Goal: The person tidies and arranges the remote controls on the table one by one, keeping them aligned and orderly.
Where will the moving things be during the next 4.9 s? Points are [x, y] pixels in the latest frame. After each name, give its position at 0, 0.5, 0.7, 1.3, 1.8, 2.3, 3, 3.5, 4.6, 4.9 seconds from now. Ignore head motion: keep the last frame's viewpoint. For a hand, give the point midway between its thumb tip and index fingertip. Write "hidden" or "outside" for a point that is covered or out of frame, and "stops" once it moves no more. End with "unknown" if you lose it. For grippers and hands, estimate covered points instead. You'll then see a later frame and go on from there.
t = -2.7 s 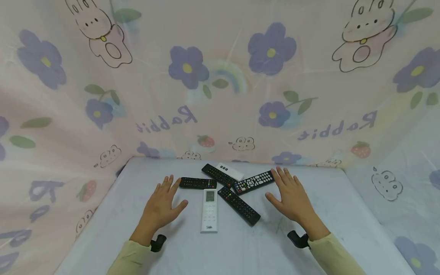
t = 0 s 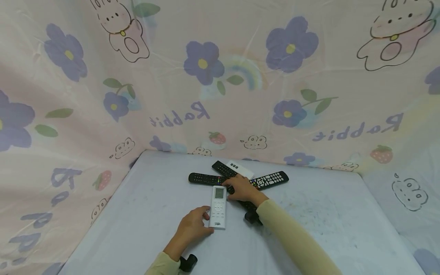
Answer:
white remote with display screen: [218, 207] [218, 208] [216, 208] [202, 210] [192, 212] [190, 214] stops
left hand: [213, 222] [213, 222] [211, 222] [197, 225] [186, 227] [182, 227] [182, 195] [187, 182] [194, 180] [194, 179]
right hand: [226, 193] [225, 194] [223, 194] [211, 195] [201, 197] [199, 199] [217, 186] [221, 183] stops

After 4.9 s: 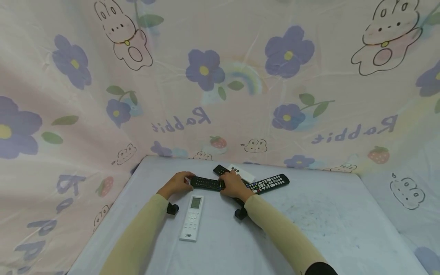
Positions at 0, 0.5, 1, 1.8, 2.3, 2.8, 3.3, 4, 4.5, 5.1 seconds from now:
black remote with rounded ends: [207, 183] [207, 182] [209, 187] [210, 191] [211, 194] [210, 202] [209, 210] [207, 217] stops
left hand: [195, 183] [194, 183] [193, 188] [195, 199] [197, 206] [203, 216] [204, 226] [205, 234] stops
right hand: [222, 187] [221, 187] [223, 188] [228, 188] [227, 187] [225, 189] [220, 195] [215, 199] stops

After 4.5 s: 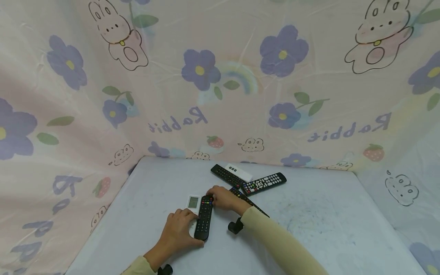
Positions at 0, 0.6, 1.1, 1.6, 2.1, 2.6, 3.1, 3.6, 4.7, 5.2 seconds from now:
left hand: [202, 233] [204, 233] [209, 223] [213, 211] [219, 207] [225, 196] [229, 194] [233, 195] [234, 195] [234, 191]
right hand: [211, 200] [211, 201] [217, 192] [231, 190] [246, 194] [259, 204] [264, 214] [265, 218] [263, 220] [255, 219]

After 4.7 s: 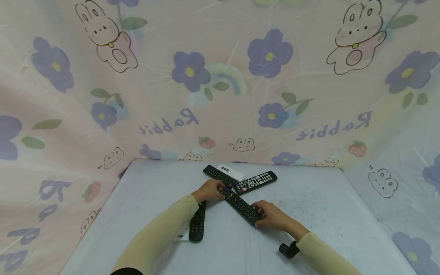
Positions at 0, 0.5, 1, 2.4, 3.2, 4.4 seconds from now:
long black rectangular remote: [241, 206] [238, 205] [229, 208] [212, 215] stops
left hand: [226, 195] [226, 191] [221, 191] [213, 196] [213, 196] [210, 189]
right hand: [255, 217] [247, 217] [236, 220] [217, 230] [215, 230] [222, 212]

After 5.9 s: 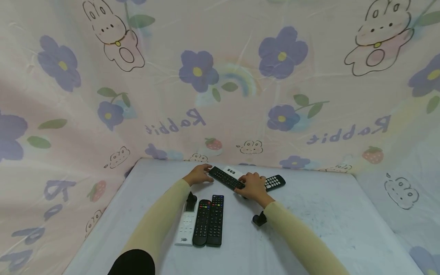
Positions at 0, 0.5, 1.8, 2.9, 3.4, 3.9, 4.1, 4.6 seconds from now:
left hand: [215, 174] [215, 174] [214, 173] [214, 174] [214, 177] [214, 180] [213, 182] [214, 184]

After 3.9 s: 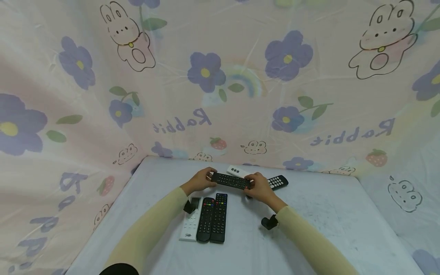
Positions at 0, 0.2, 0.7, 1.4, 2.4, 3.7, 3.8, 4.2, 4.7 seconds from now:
black remote with small buttons: [231, 181] [231, 181] [232, 183] [236, 182] [235, 185] [234, 197] [234, 200] [233, 206] [233, 211]
left hand: [219, 179] [218, 180] [218, 183] [221, 186] [222, 191] [228, 210] [229, 211] [230, 217] [232, 224]
right hand: [247, 186] [248, 186] [251, 184] [255, 181] [255, 180] [246, 187] [245, 189] [241, 193] [239, 198]

